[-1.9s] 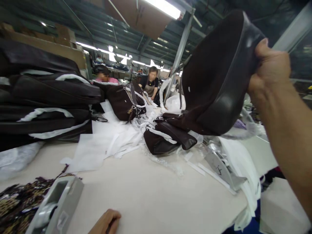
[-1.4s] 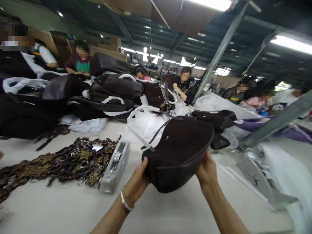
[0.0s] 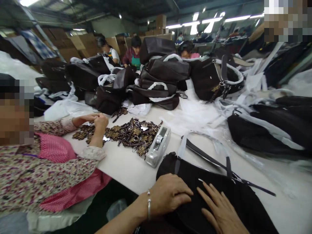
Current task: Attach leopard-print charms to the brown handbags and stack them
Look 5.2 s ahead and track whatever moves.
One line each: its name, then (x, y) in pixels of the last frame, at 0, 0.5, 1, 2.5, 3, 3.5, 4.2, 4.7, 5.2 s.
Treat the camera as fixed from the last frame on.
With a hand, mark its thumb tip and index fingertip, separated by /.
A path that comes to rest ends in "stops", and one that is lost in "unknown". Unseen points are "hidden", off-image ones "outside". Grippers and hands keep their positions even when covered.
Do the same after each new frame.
dark brown handbag: (210, 198) (209, 205) stops
leopard-print charm with metal ring: hidden hidden (161, 138) (221, 193) (223, 196) (227, 196) (231, 199) (231, 200) (228, 200)
left hand: (189, 197)/(191, 193) (138, 143)/(139, 142) (163, 143)/(161, 138) (228, 179)/(223, 183) (228, 180)/(228, 189) (232, 188)/(230, 189) (230, 184)/(226, 191) (227, 183)/(225, 190) (225, 181)/(222, 186)
right hand: (208, 212)/(202, 191) (205, 208)/(199, 190) (219, 190)/(210, 182) (232, 190)/(227, 178) (236, 192)/(228, 185) (240, 192)/(236, 187) (231, 185)/(230, 190) (233, 187)/(229, 187) (233, 188)/(227, 186)

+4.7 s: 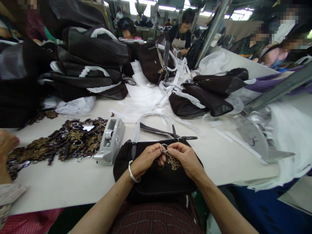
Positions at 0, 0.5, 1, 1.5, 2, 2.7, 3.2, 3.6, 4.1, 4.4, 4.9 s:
leopard-print charm with metal ring: (169, 159) (168, 159) (165, 155) (165, 156) (165, 155) (166, 157) (167, 157) (182, 152) (179, 152) (177, 153) (175, 154)
left hand: (165, 148)/(166, 153) (164, 147)/(164, 151) (163, 146)/(164, 148) (165, 147)/(164, 151) (164, 147)/(163, 151) (169, 151)/(166, 153) (170, 150)/(167, 152) (172, 140)/(173, 141) (179, 141)/(176, 140) (177, 142)/(176, 141) (177, 144)/(176, 141)
right hand: (169, 149)/(168, 150) (169, 150)/(167, 150) (170, 148)/(170, 150) (171, 148)/(170, 149) (171, 149)/(169, 147) (173, 148)/(171, 148) (175, 150)/(173, 148) (188, 142)/(187, 147) (185, 141)/(184, 142) (182, 141)/(182, 143) (182, 141)/(181, 143)

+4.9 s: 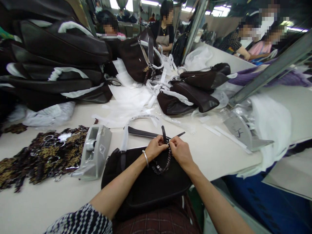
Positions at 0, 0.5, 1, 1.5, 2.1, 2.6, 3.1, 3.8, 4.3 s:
right hand: (172, 143)/(171, 145) (170, 143)/(169, 144) (170, 142)/(168, 146) (171, 145)/(171, 148) (172, 144)/(172, 146) (172, 144)/(172, 145) (171, 145)/(171, 144) (166, 149)/(170, 147) (170, 149)/(169, 146)

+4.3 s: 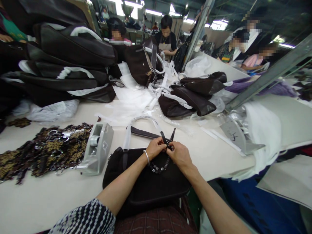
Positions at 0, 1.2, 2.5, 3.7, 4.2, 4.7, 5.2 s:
leopard-print charm with metal ring: (164, 159) (167, 158) (170, 154) (166, 156) (162, 157) (164, 159) (166, 156)
left hand: (167, 146)/(166, 145) (168, 148)/(171, 145) (171, 149)/(173, 147) (167, 146)/(167, 146) (166, 147)/(165, 147) (166, 147)/(166, 146) (168, 146)/(168, 145)
right hand: (169, 148)/(169, 145) (174, 150)/(170, 145) (174, 143)/(178, 145) (171, 147)/(172, 143) (164, 148)/(165, 145) (163, 149)/(165, 149) (171, 148)/(171, 148)

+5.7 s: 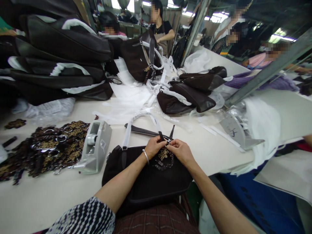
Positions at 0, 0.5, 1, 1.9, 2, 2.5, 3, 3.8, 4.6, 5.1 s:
leopard-print charm with metal ring: (164, 154) (164, 152) (165, 152) (165, 152) (166, 153) (165, 152) (166, 154) (166, 153) (161, 162) (162, 158)
left hand: (167, 142)/(168, 142) (166, 141)/(167, 142) (166, 143)/(166, 142) (165, 144)/(168, 144) (165, 145)/(168, 144) (165, 145)/(169, 144) (165, 146)/(169, 144) (167, 146)/(167, 145) (163, 149)/(162, 149) (166, 151)/(163, 151)
right hand: (168, 146)/(170, 147) (169, 143)/(171, 142) (171, 144)/(171, 144) (171, 145)/(171, 146) (171, 145)/(171, 146) (170, 145)/(171, 145) (171, 142)/(171, 144) (172, 140)/(172, 139) (165, 158)/(168, 156) (189, 140)/(189, 142)

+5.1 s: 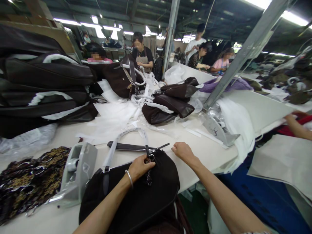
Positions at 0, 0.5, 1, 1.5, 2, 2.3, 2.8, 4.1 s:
leopard-print charm with metal ring: (150, 170) (145, 171) (146, 169) (146, 168) (146, 167) (146, 165) (147, 165) (141, 165)
left hand: (153, 162)/(150, 163) (150, 164)/(147, 163) (156, 158)/(158, 154) (157, 159)/(159, 165) (145, 159)/(145, 158) (148, 164)/(145, 156) (146, 165)/(146, 163) (142, 155)/(142, 158)
right hand: (175, 147)/(176, 148) (173, 144)/(174, 146) (165, 162)/(165, 162) (157, 157)/(156, 157) (189, 132)/(191, 132) (159, 153)/(155, 153) (155, 163)/(150, 159) (148, 157)/(147, 160)

